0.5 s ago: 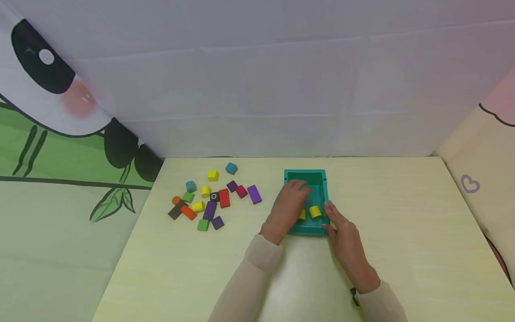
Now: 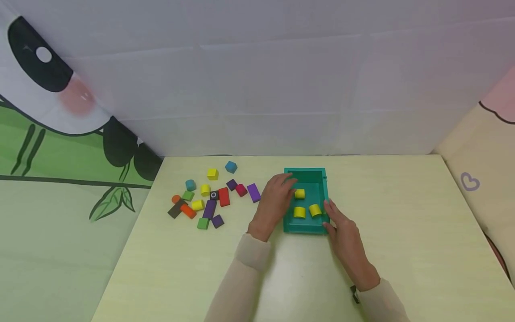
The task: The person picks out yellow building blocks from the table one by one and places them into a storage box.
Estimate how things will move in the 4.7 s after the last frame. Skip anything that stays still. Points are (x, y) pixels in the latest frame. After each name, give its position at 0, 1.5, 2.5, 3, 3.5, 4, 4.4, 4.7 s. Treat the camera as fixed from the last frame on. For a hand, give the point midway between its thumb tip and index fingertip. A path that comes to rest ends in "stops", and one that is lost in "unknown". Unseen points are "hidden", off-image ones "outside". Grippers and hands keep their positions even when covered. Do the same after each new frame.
yellow cylinder block: (198, 205) (198, 205) hidden hidden hidden (204, 204) (206, 202) (209, 200)
left hand: (289, 186) (223, 188) (199, 200) (195, 204) (195, 204) (195, 203) (199, 200) (203, 199)

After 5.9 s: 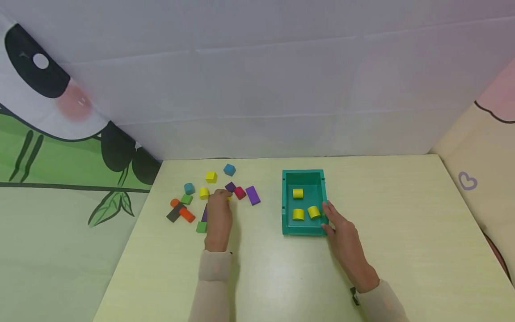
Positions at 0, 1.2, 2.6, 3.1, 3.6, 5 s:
yellow cylinder block: (229, 198) (256, 197) hidden (291, 190) (301, 192) hidden
left hand: (222, 197) (249, 196) (273, 193) (282, 194) (292, 198) (298, 205)

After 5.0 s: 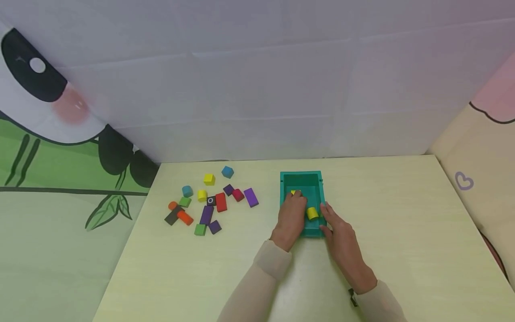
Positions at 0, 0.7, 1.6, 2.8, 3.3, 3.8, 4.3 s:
left hand: (297, 206) (297, 208) (298, 207) (269, 187) (252, 187) (232, 189) (219, 192)

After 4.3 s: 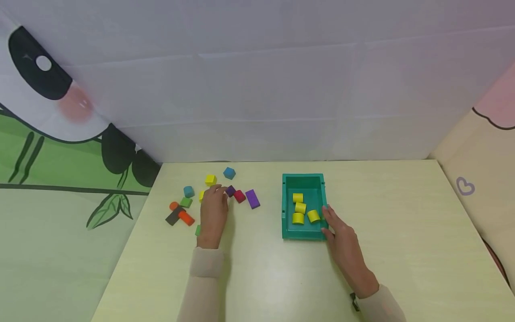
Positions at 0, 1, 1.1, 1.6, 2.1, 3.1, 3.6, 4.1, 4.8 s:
yellow cylinder block: (201, 196) (201, 196) (201, 196) (206, 195) (206, 196) (210, 192) (222, 189) (234, 187) (256, 186)
left hand: (221, 192) (201, 194) (200, 194) (197, 194) (197, 196) (202, 192) (214, 190) (226, 186) (247, 185)

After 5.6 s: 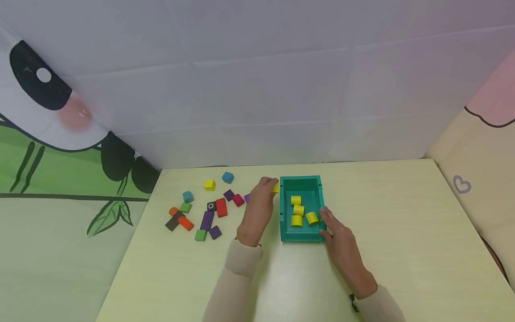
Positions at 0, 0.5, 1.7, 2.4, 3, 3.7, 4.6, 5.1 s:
yellow cylinder block: (276, 188) (288, 190) (307, 197) (312, 203) hidden hidden (312, 204) (312, 204)
left hand: (270, 188) (281, 189) (299, 195) (305, 200) (307, 201) (306, 204) (302, 200) (279, 187)

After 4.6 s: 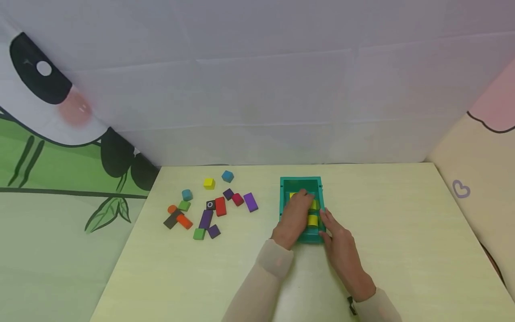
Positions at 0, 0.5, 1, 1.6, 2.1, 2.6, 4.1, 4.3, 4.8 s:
left hand: (302, 201) (279, 187) (254, 186) (227, 187) (215, 186) (207, 183) stops

